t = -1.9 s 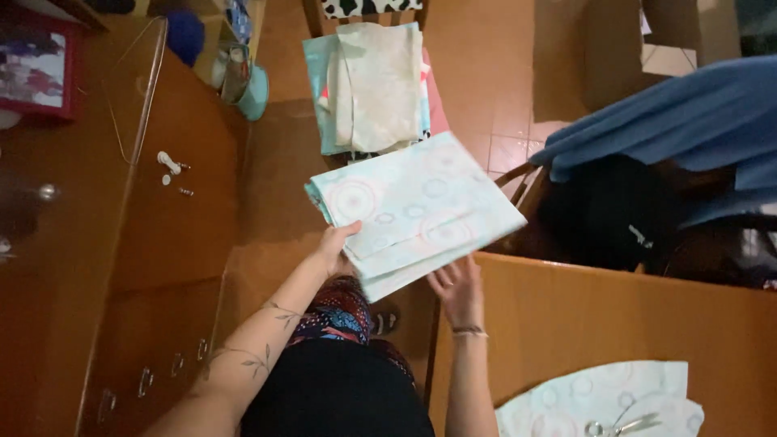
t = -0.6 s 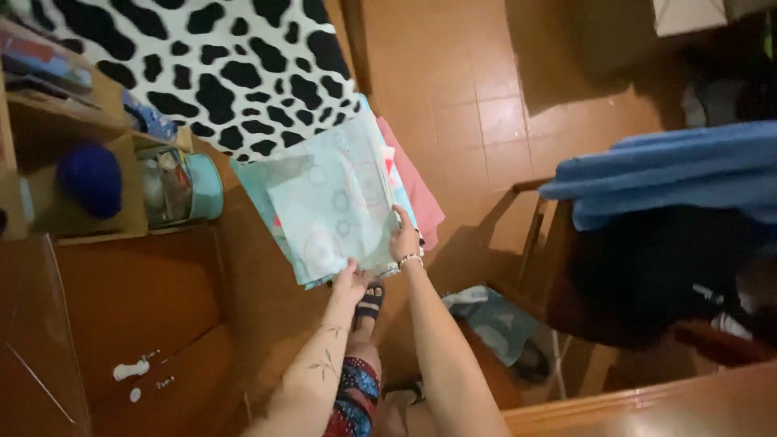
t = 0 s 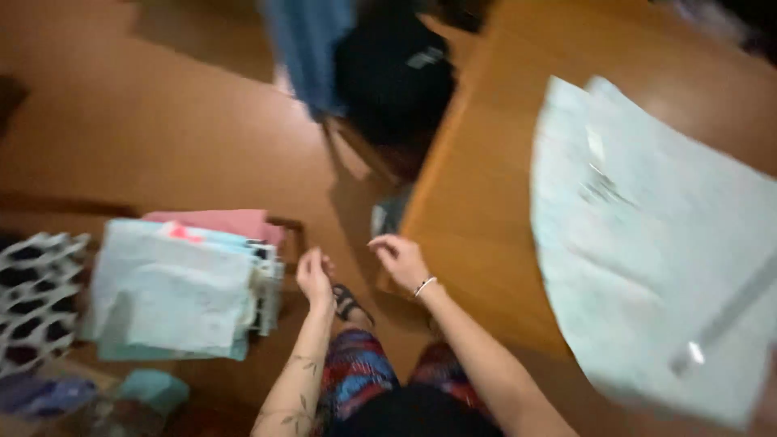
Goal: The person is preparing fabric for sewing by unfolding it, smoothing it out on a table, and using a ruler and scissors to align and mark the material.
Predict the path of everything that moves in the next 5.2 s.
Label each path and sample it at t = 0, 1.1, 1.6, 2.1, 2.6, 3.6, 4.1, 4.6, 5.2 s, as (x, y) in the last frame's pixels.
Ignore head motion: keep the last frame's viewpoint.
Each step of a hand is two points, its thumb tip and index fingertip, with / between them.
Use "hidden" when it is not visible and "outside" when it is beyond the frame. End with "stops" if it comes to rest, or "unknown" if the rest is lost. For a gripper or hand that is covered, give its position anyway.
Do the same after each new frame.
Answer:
small curved fabric piece: (662, 164) (692, 174) (772, 238) outside (731, 290) (719, 324) (731, 337) (722, 339) (714, 334)
left hand: (319, 252)/(321, 253) (621, 293)/(629, 247) (598, 243)/(607, 194) (574, 214)/(586, 167) (627, 262)/(593, 254) (607, 305)/(584, 307) (606, 313)/(594, 320) (596, 312)/(584, 293) (643, 342)/(664, 304)
right hand: (379, 249)/(370, 245) (693, 212)/(694, 216) (749, 290)/(747, 295) (764, 313)/(762, 321) (623, 335)/(617, 338) (613, 325)/(612, 324) (623, 332)/(623, 331) (663, 332)/(670, 330) (660, 321)/(665, 312)

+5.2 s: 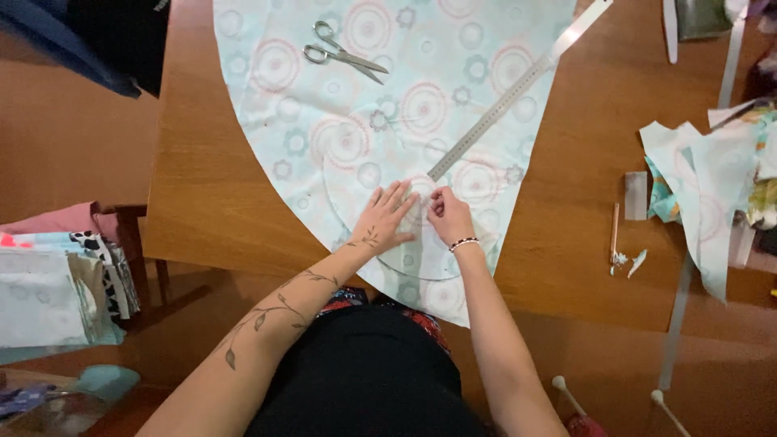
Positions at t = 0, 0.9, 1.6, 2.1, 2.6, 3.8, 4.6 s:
left hand: (412, 237)/(418, 194) (392, 183)/(385, 187) (391, 186)/(390, 186) (391, 187)/(398, 181) (389, 193)/(385, 195) (394, 193)/(402, 180) (391, 185)/(398, 185)
right hand: (431, 212)/(435, 201) (454, 204)/(454, 201) (414, 208)/(415, 209) (415, 209)/(417, 209) (412, 214)/(410, 213) (402, 202)/(404, 198) (459, 193)/(468, 193)

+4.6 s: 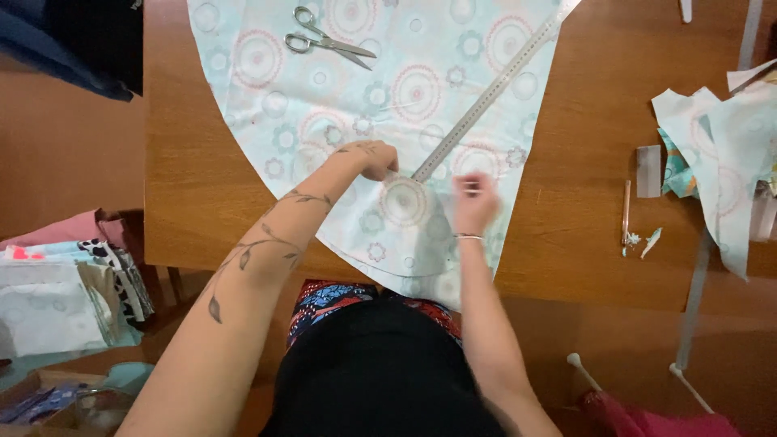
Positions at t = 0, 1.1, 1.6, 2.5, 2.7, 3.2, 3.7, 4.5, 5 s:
small curved fabric piece: (388, 218) (376, 241) (374, 244) (373, 245) (375, 244) (373, 234) (364, 213) (377, 222) (374, 221)
left hand: (385, 176)/(393, 175) (370, 210)/(376, 190) (369, 204)/(369, 198) (367, 201)/(374, 200) (369, 202)/(379, 206) (355, 186)/(365, 185) (333, 171)/(340, 167) (436, 190)/(435, 163) (443, 181)/(437, 152)
right hand: (456, 180)/(465, 180) (396, 202)/(390, 198) (395, 213)/(391, 203) (389, 210)/(386, 205) (391, 210)/(389, 205) (429, 186)/(435, 181) (440, 197)/(448, 191) (462, 191)/(466, 188) (455, 206)/(459, 198)

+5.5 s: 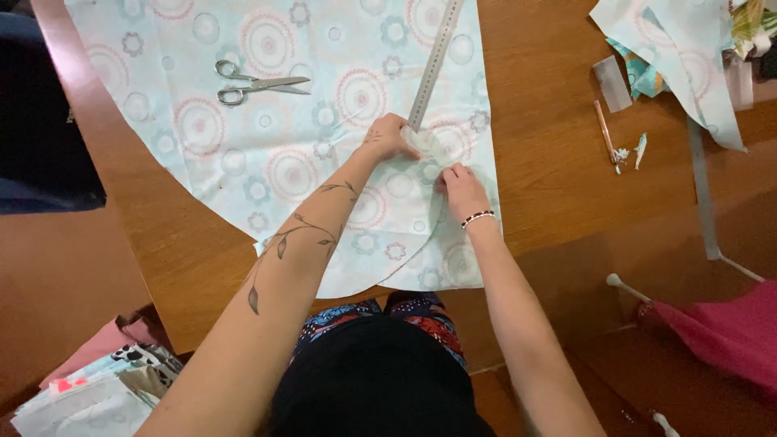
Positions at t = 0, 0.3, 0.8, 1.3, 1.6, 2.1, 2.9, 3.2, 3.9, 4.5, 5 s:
small curved fabric piece: (370, 231) (369, 229) (366, 231) (372, 227) (373, 227) (354, 223) (347, 232) (338, 245) (336, 251) (330, 237) (329, 220)
left hand: (420, 158)/(413, 133) (420, 158)/(410, 136) (426, 171)/(428, 161) (416, 162)/(407, 150) (421, 171)/(411, 157) (366, 152)/(365, 144) (331, 210)/(339, 194) (289, 237)/(305, 251) (374, 265)/(387, 205) (336, 208)/(321, 169) (341, 165)/(320, 132)
right hand: (446, 182)/(442, 180) (428, 174)/(430, 170) (428, 175)/(430, 171) (427, 171)/(428, 169) (427, 171)/(434, 167) (439, 237)/(442, 231) (396, 268)/(403, 265) (395, 268)/(405, 266) (389, 265)/(399, 261) (386, 261)/(389, 251) (404, 216)/(407, 214)

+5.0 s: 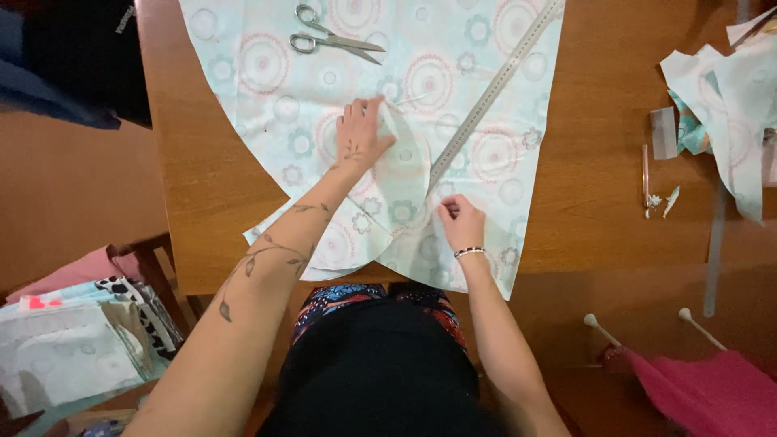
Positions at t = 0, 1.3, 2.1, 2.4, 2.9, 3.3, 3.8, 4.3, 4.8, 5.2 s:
small curved fabric piece: (364, 194) (356, 202) (361, 210) (372, 174) (341, 180) (337, 214) (333, 219) (333, 213) (312, 220) (326, 211)
left hand: (391, 143)/(380, 104) (404, 141)/(398, 132) (403, 137)/(387, 132) (360, 82)/(332, 92) (255, 138)/(259, 160) (242, 225)/(228, 245) (243, 175)/(262, 186) (274, 196)/(265, 185) (276, 183)/(270, 178) (296, 178)/(288, 167)
right hand: (440, 209)/(442, 207) (413, 150)/(414, 147) (430, 142)/(431, 139) (426, 158)/(433, 146) (395, 196)/(406, 180) (363, 163)/(352, 159) (405, 171)/(401, 167) (345, 149)/(346, 144) (267, 135)/(275, 137) (302, 139)/(308, 131)

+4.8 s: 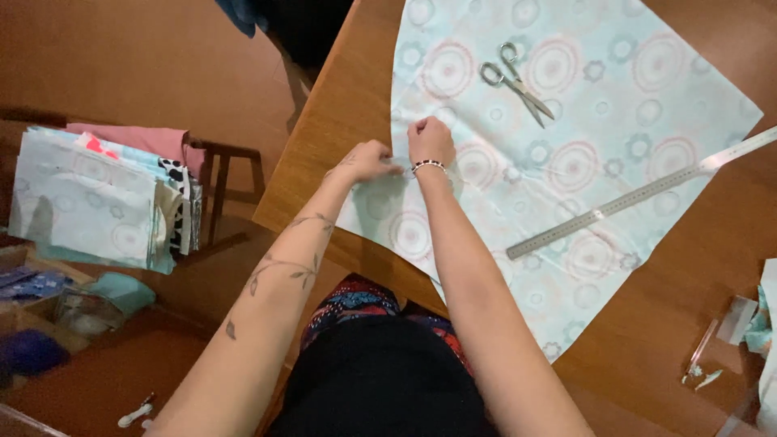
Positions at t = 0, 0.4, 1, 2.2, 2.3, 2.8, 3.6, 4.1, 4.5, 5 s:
small curved fabric piece: (401, 218) (422, 219) (427, 226) (420, 222) (420, 222) (420, 222) (420, 222) (420, 222) (420, 222) (435, 233)
large cut patterned fabric panel: (552, 160) (552, 160) (552, 160) (552, 160) (552, 160) (559, 132) (560, 128) (561, 140) (561, 145) (557, 151)
left hand: (402, 174)/(394, 164) (422, 179)/(417, 165) (457, 182)/(455, 178) (439, 113)/(442, 106) (414, 64)/(409, 55) (435, 5)/(419, 16) (448, 8)/(428, 25) (456, 14)/(438, 35) (456, 39)/(438, 55) (429, 148)/(427, 142)
right hand: (414, 127)/(417, 132) (446, 149)/(454, 145) (469, 196)/(470, 194) (467, 174)/(478, 176) (463, 153)/(474, 155) (434, 40)/(440, 42) (443, 16)/(454, 20) (450, 37)/(466, 39) (447, 59)/(458, 55) (488, 167)/(489, 162)

